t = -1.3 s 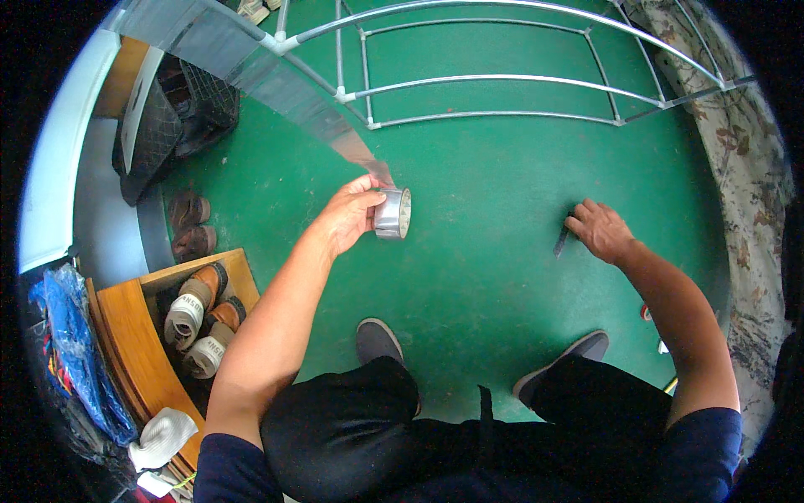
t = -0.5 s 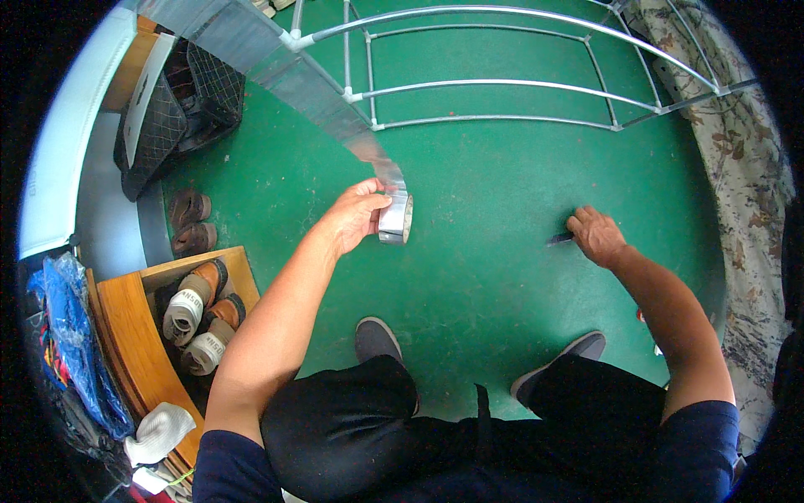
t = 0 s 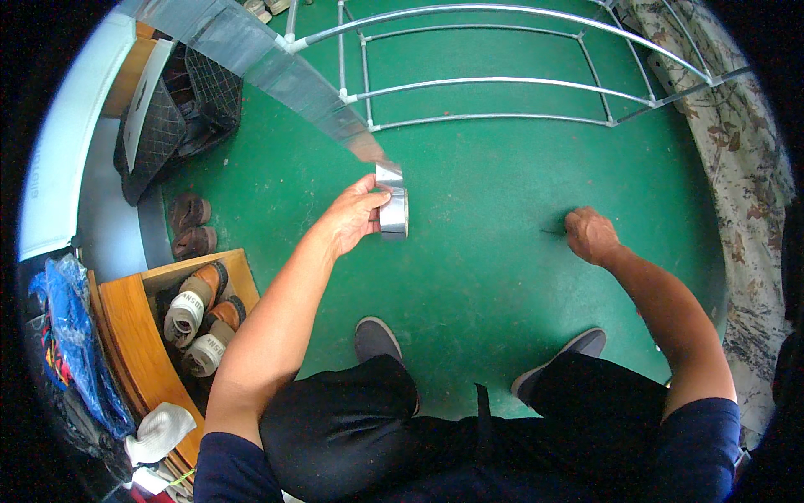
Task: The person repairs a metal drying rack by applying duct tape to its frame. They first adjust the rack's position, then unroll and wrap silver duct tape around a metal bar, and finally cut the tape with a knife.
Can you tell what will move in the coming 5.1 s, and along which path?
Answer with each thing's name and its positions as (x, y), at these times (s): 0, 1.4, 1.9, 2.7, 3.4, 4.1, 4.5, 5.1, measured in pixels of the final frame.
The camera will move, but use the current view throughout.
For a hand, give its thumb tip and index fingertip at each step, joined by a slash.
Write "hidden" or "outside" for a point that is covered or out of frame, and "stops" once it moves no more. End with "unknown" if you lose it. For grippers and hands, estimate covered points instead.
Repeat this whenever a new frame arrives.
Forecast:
silver duct tape roll: (394, 215) (408, 223) (408, 225) (409, 228) (408, 228) (408, 235) (405, 234) (390, 215)
thin dark knife blade: (557, 231) (432, 206) (431, 208) (448, 201) (502, 232) stops
long strip of silver tape: (276, 73) (294, 71) (296, 72) (296, 76) (296, 75) (329, 83) (318, 76) (308, 69)
left hand: (390, 194)/(396, 180) (407, 189)/(415, 183) (410, 193)/(419, 188) (412, 196)/(421, 186) (414, 196)/(425, 189) (423, 228)/(433, 198) (417, 231)/(417, 215) (395, 222)/(388, 203)
right hand: (572, 235)/(573, 228) (455, 210)/(457, 204) (455, 211)/(458, 204) (469, 203)/(470, 197) (436, 206)/(443, 199) (428, 206)/(428, 202) (442, 198)/(447, 196) (430, 198)/(436, 190)

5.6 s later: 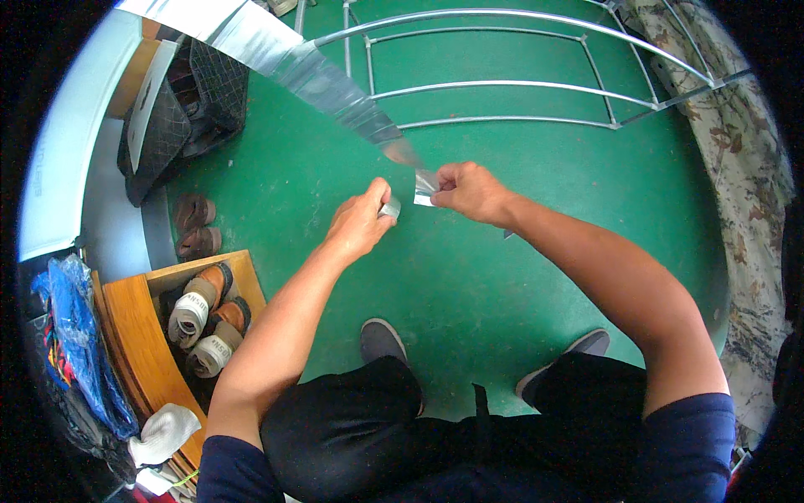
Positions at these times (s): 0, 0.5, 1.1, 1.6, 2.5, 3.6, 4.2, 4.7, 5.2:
silver duct tape roll: (389, 209) (361, 205) (332, 227) stops
long strip of silver tape: (301, 69) (283, 65) (236, 75) (228, 70) (235, 70) (241, 64) (249, 60) (283, 62) (287, 68)
left hand: (390, 220)/(384, 200) (364, 216)/(360, 188) (343, 233)/(328, 211) (351, 153)/(332, 131) (343, 121)/(338, 120) (360, 124)/(355, 129) (363, 124)/(360, 125) stops
right hand: (433, 201)/(438, 195) (422, 190)/(426, 181) (401, 172)/(396, 170) (383, 160)/(384, 160) (372, 132)/(378, 130) (371, 129)/(377, 129) (371, 126)/(376, 125) (478, 177)/(476, 168) (534, 228)/(533, 216)

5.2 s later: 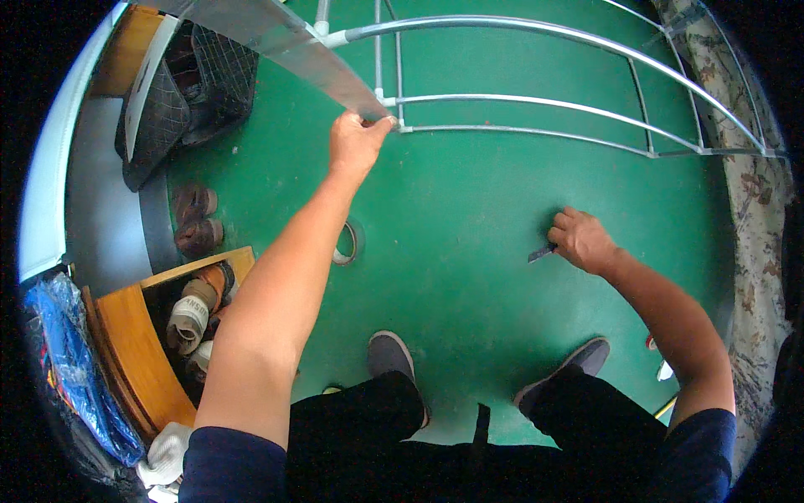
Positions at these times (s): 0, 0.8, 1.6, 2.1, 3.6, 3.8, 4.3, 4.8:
thin dark knife blade: (543, 253) (406, 140) (456, 197) (456, 197) (451, 205) stops
long strip of silver tape: (301, 53) (330, 68) (350, 74) (369, 77) (387, 68) (383, 61) (390, 60) (385, 65)
left hand: (392, 120)/(382, 120) (390, 117)/(381, 116) (392, 119)/(383, 115) (401, 116)/(392, 109) (407, 151)/(399, 155) (395, 127)/(396, 130) (398, 113)/(392, 122) (401, 115)/(392, 122)
right hand: (557, 253)/(558, 240) (409, 146)/(412, 147) (449, 190)/(456, 184) (460, 211)/(477, 206) (393, 109)/(399, 106) (389, 109)/(396, 105) unknown

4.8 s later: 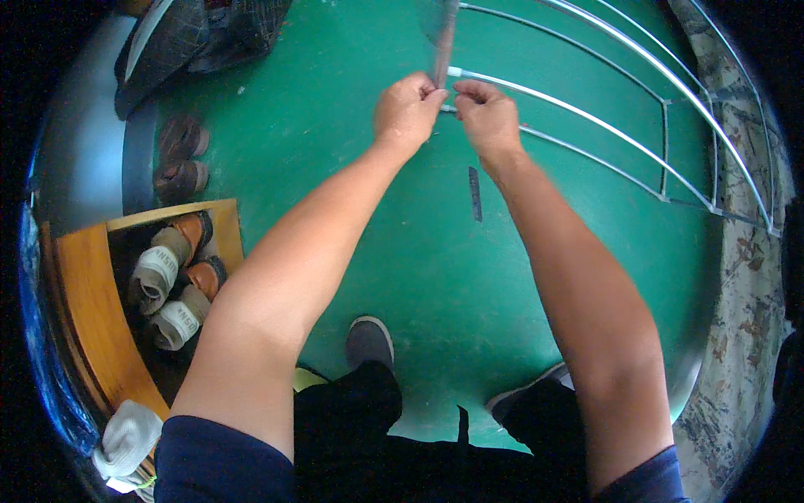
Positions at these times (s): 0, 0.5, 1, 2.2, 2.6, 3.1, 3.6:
long strip of silver tape: (442, 38) (413, 29) (395, 17) (380, 8) (415, 18) outside outside
left hand: (444, 92)/(431, 97) (437, 91)/(428, 96) (435, 89)/(427, 95) (435, 95)/(418, 94) (430, 113)/(415, 108) (423, 94)/(415, 68) (451, 80)/(448, 69)
right hand: (450, 96)/(451, 89) (429, 99)/(435, 99) (423, 100)/(426, 104) (437, 101)/(440, 101) (458, 183)/(477, 183) (485, 205)/(497, 202) (488, 205)/(496, 203)

